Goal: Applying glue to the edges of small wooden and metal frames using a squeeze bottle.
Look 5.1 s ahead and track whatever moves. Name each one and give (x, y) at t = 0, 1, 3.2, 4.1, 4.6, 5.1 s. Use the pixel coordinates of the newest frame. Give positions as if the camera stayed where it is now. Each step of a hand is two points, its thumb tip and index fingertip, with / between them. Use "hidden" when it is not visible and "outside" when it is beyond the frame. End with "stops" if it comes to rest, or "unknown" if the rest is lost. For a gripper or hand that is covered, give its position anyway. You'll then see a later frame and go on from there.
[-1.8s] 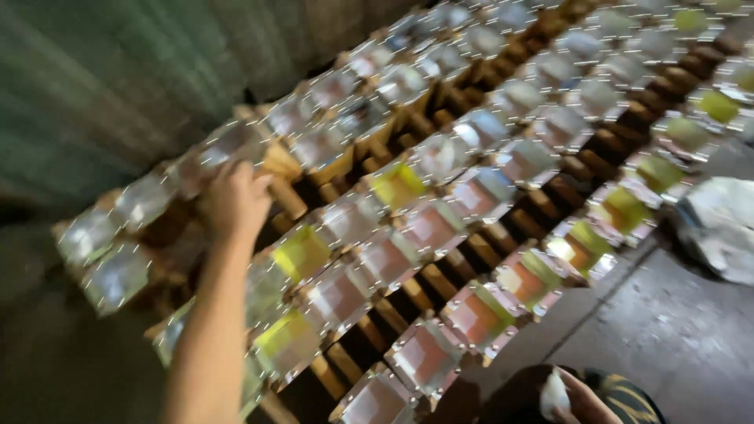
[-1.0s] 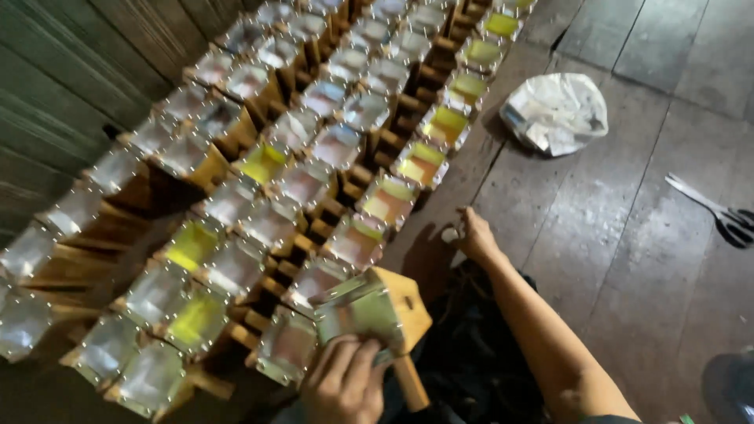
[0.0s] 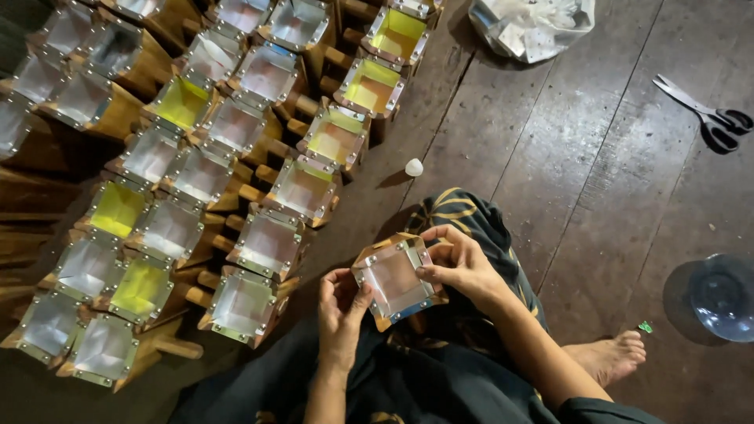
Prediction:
wooden frame with handle and blue-edged metal rim: (397, 278) (390, 282) (326, 265) (379, 293) (353, 267) (347, 274)
small white glue squeeze bottle: (413, 167) (413, 167) (413, 167) (427, 154) (474, 246) (411, 336)
left hand: (368, 286)/(354, 274) (371, 302)/(348, 267) (285, 249)/(277, 219) (362, 316)/(330, 279) (356, 314)/(311, 285) (362, 320)/(320, 299)
right hand: (417, 271)/(422, 243) (611, 232)/(637, 223) (670, 235)/(677, 239) (417, 163)/(419, 153) (469, 256)/(473, 236) (411, 345)/(407, 318)

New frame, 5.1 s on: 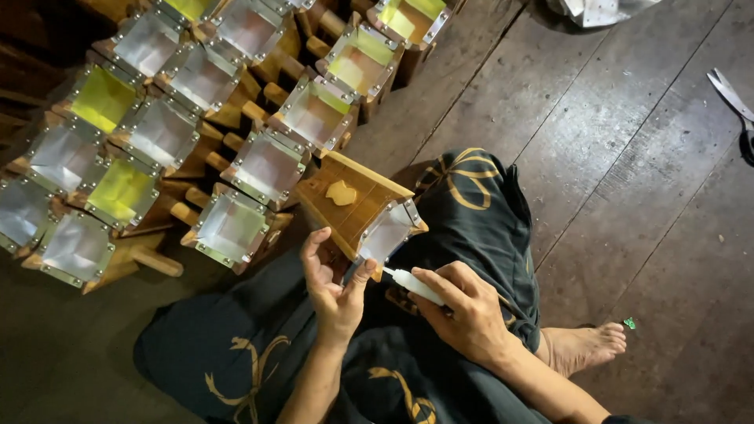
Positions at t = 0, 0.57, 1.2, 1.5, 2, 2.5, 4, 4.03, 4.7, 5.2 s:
wooden frame with handle and blue-edged metal rim: (362, 212) (369, 209) (369, 209) (370, 209) (367, 211) (377, 210) (388, 231) stops
small white glue squeeze bottle: (417, 285) (414, 291) (414, 296) (416, 293) (462, 260) (456, 261) (471, 268) (471, 269) (460, 269) (460, 270)
left hand: (370, 261)/(330, 233) (376, 264)/(339, 233) (384, 265)/(348, 235) (386, 266)/(350, 237) (385, 264)/(340, 233) (395, 269)/(355, 237) (410, 257)/(367, 220) (411, 257)/(368, 219) (413, 252)/(368, 214) (414, 251)/(369, 213)
right hand: (414, 294)/(416, 267) (410, 296)/(415, 275) (411, 294)/(411, 279) (412, 291)/(414, 276) (456, 259)/(456, 246) (449, 260)/(450, 248) (469, 265)/(468, 253) (468, 266)/(467, 253) (452, 266)/(452, 255) (449, 266)/(450, 255)

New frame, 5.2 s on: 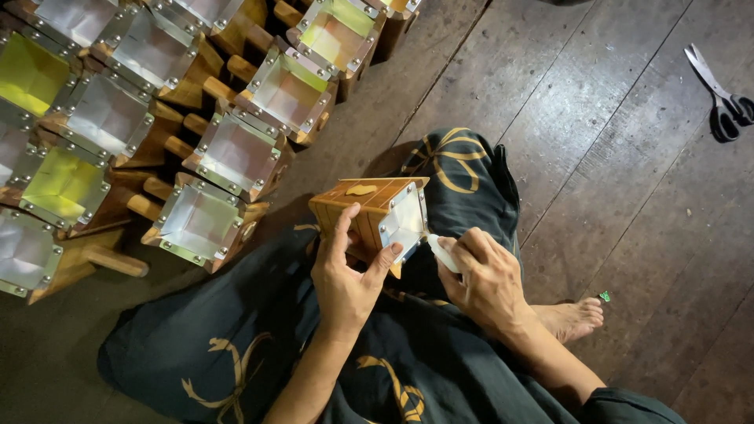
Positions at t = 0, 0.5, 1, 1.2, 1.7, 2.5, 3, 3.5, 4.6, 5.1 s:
wooden frame with handle and blue-edged metal rim: (375, 219) (371, 224) (362, 272) (371, 269) (366, 268) (367, 264) (375, 263) (361, 254) (370, 254) (375, 254)
small white glue squeeze bottle: (444, 253) (457, 225) (385, 237) (383, 232) (379, 228) (372, 225) (379, 218) (432, 215) (418, 229) (418, 232)
left hand: (404, 241)/(354, 202) (343, 233)/(318, 196) (334, 236)/(339, 227) (342, 230)/(351, 228) (338, 229)/(353, 228) (352, 220)/(363, 223) (364, 217)/(372, 220) (332, 218)/(342, 225) (344, 215)/(346, 220) (347, 215)/(349, 223)
right hand: (438, 253)/(439, 243) (455, 228)/(451, 209) (395, 237)/(378, 229) (397, 228)/(377, 227) (395, 223)/(379, 225) (380, 220)/(374, 223) (384, 215)/(386, 221) (438, 219)/(432, 206) (426, 231)/(426, 228) (427, 229)/(425, 234)

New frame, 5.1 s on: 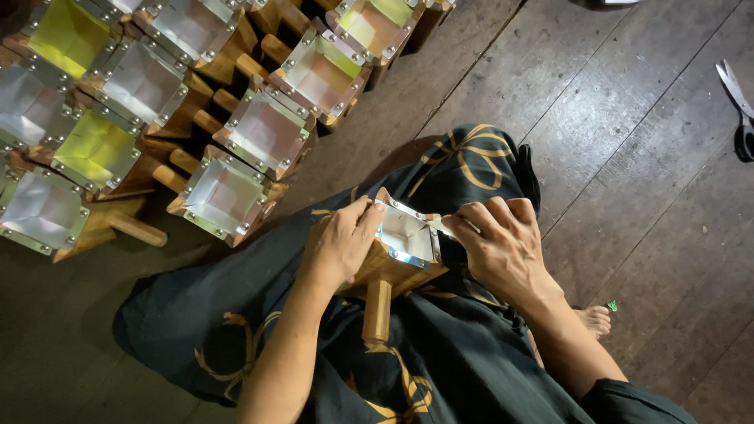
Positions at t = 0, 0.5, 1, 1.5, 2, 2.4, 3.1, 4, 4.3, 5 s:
wooden frame with handle and blue-edged metal rim: (398, 245) (417, 226) (406, 196) (383, 197) (375, 195) (372, 195) (368, 194) (364, 195) (367, 204) (306, 258)
small white glue squeeze bottle: (445, 226) (514, 199) (475, 191) (442, 183) (433, 180) (429, 180) (434, 215) (424, 215) (458, 201) (449, 98)
left hand: (375, 204)/(373, 213) (378, 202)/(357, 180) (413, 201)/(381, 163) (403, 205)/(371, 170) (398, 204)/(366, 171) (396, 204)/(364, 171) (390, 205)/(354, 174) (390, 207)/(354, 177) (372, 215)/(341, 186) (295, 266)/(267, 228)
right hand: (455, 225)/(452, 229) (511, 200)/(512, 186) (475, 195)/(479, 184) (444, 182)/(445, 175) (432, 178)/(437, 176) (431, 174)/(433, 178) (434, 218)/(437, 213) (432, 209)/(431, 218) (454, 206)/(458, 193) (431, 103)/(445, 93)

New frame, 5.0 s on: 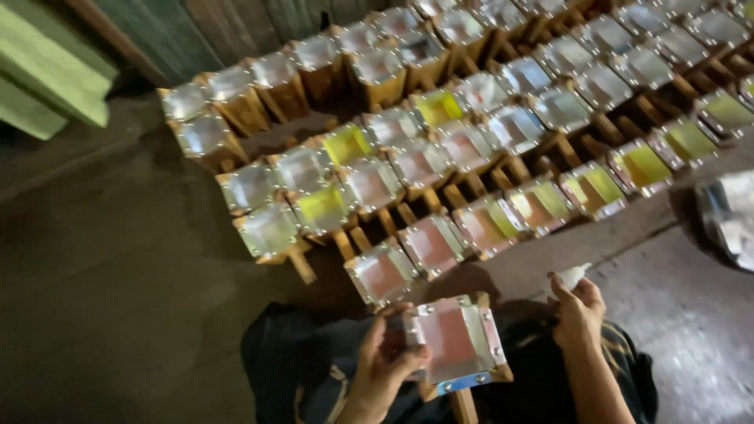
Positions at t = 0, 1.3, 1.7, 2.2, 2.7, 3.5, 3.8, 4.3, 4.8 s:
wooden frame with handle and blue-edged metal rim: (455, 345) (243, 109) (250, 125) (252, 124) (245, 123) stops
wooden frame with handle and metal rim: (277, 80) (277, 80) (277, 80) (277, 80) (277, 80) (276, 77) (274, 67) (252, 42) (476, 289)
small white glue squeeze bottle: (571, 278) (566, 278) (565, 282) (562, 280) (563, 282) (572, 283) (567, 280) (559, 267) (559, 267)
left hand: (424, 349)/(410, 310) (221, 105)/(207, 110) (236, 138)/(223, 127) (268, 151)/(265, 147) (258, 147)/(258, 142) (281, 104)/(286, 112) (270, 89)/(270, 72) (255, 68)/(249, 57) (484, 319)/(485, 322)
right hand: (554, 275)/(568, 273) (556, 272)/(572, 278) (556, 274)/(574, 282) (551, 273)/(563, 276) (550, 276)/(563, 281) (557, 275)/(578, 280) (551, 275)/(578, 273) (587, 276)/(620, 264) (527, 323)/(514, 299)

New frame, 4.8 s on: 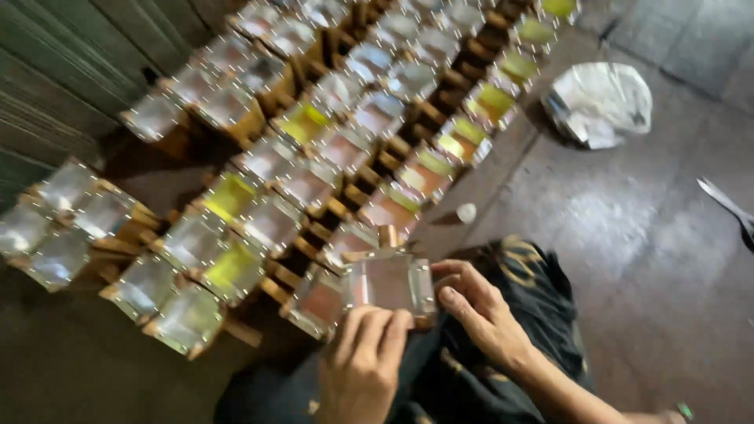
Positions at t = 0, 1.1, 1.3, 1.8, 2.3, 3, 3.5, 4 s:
wooden frame with handle and metal rim: (389, 290) (434, 347) (438, 343) (438, 337) (425, 338) (433, 313) (458, 306) (462, 296)
small white glue squeeze bottle: (467, 213) (467, 213) (467, 213) (467, 212) (483, 219) (511, 264) (525, 293) (498, 351)
left hand: (403, 316)/(405, 317) (410, 356)/(394, 340) (417, 354)/(404, 322) (412, 347)/(399, 317) (400, 347)/(391, 323) (420, 325)/(395, 293) (449, 327)/(417, 293) (454, 330)/(423, 294)
right hand: (445, 292)/(430, 273) (457, 346)/(461, 322) (467, 341)/(458, 320) (459, 219)/(465, 205) (478, 219)/(481, 213) (507, 262)/(516, 253) (512, 300)/(527, 294) (496, 362)/(497, 340)

